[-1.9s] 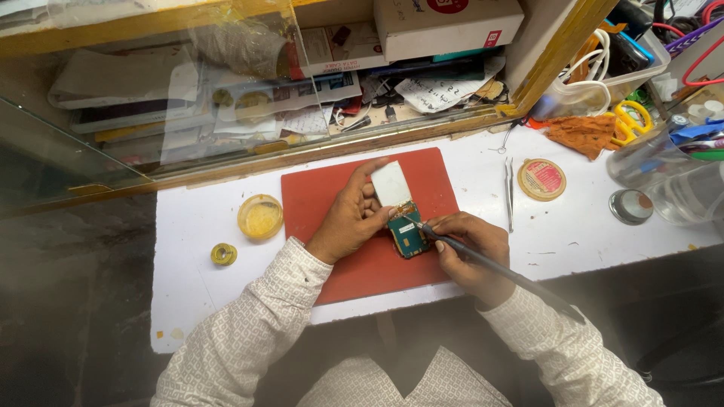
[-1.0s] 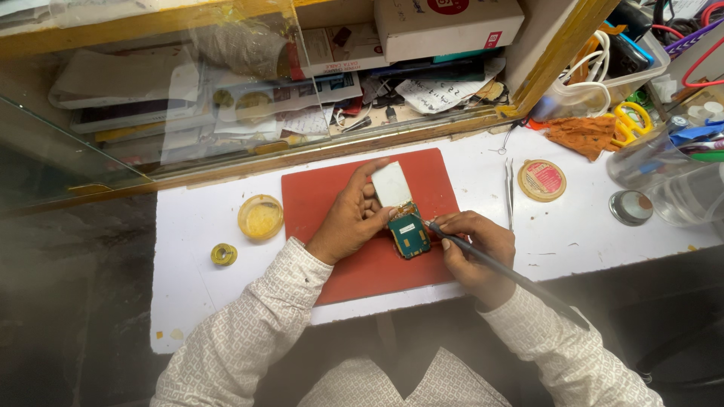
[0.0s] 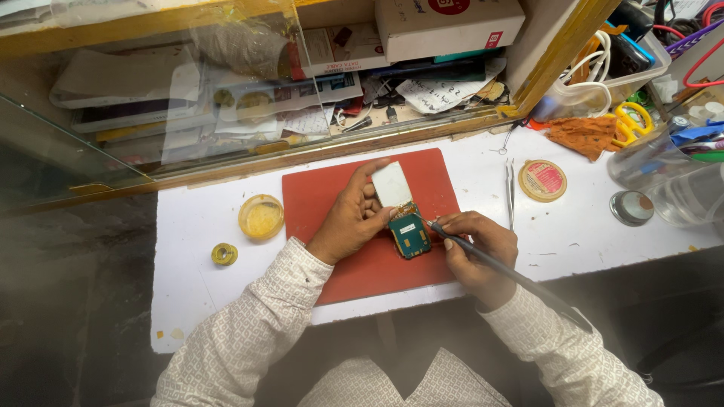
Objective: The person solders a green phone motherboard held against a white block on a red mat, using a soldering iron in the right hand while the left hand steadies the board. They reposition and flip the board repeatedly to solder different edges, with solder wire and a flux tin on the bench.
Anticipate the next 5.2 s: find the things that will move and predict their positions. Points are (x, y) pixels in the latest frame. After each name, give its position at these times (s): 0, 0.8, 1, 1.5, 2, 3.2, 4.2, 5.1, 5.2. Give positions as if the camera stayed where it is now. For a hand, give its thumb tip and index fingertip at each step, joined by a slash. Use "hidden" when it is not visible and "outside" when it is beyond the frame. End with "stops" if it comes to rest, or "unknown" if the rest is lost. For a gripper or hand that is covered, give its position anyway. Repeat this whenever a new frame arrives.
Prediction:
green phone motherboard with attached white display: (403, 215) (409, 205) (411, 220) (408, 228) (399, 208) (404, 211) stops
black soldering iron: (477, 253) (474, 233) (478, 231) (479, 232) (466, 260) stops
left hand: (394, 211)/(389, 160) (383, 200)/(376, 166) (391, 207)/(395, 202) (393, 219)/(394, 219) (386, 206)/(383, 208) (390, 209)/(388, 210) stops
right hand: (452, 239)/(448, 228) (443, 223)/(448, 202) (447, 221)/(454, 199) (453, 217)/(452, 196) (435, 241)/(435, 224) (428, 241)/(428, 222) stops

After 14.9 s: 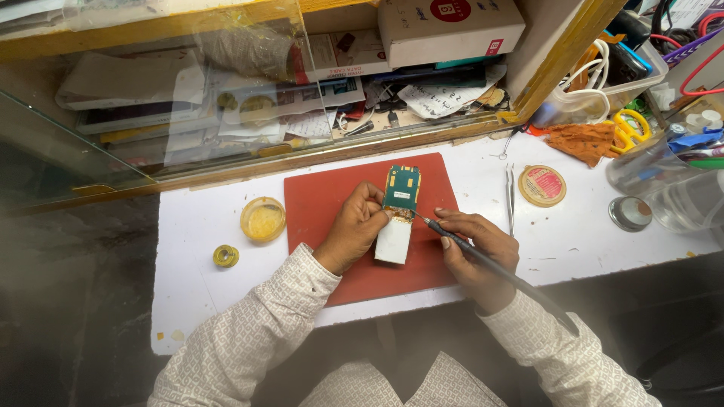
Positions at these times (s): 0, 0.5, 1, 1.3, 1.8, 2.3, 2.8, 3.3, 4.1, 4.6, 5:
right hand: (445, 236)/(442, 221) (443, 239)/(442, 223) (430, 246)/(430, 228) (430, 246)/(430, 228) (430, 245)/(430, 227) (430, 244)/(431, 226) (431, 243)/(431, 225) (432, 244)/(432, 227) (435, 241)/(436, 226) (436, 238)/(437, 225) (442, 238)/(440, 224)

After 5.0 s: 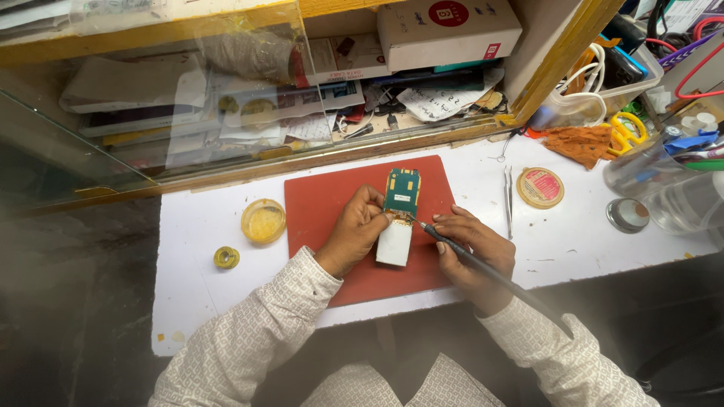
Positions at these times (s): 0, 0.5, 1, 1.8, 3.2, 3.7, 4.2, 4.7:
green phone motherboard with attached white display: (398, 211) (397, 209) (394, 207) (395, 207) (394, 209) (394, 208) (388, 210) (400, 231)
left hand: (391, 214)/(386, 206) (387, 213)/(385, 204) (386, 210)/(382, 201) (386, 212)/(389, 197) (386, 212)/(389, 197) (385, 214)/(389, 195) (388, 217)/(386, 195) (397, 228)/(407, 206)

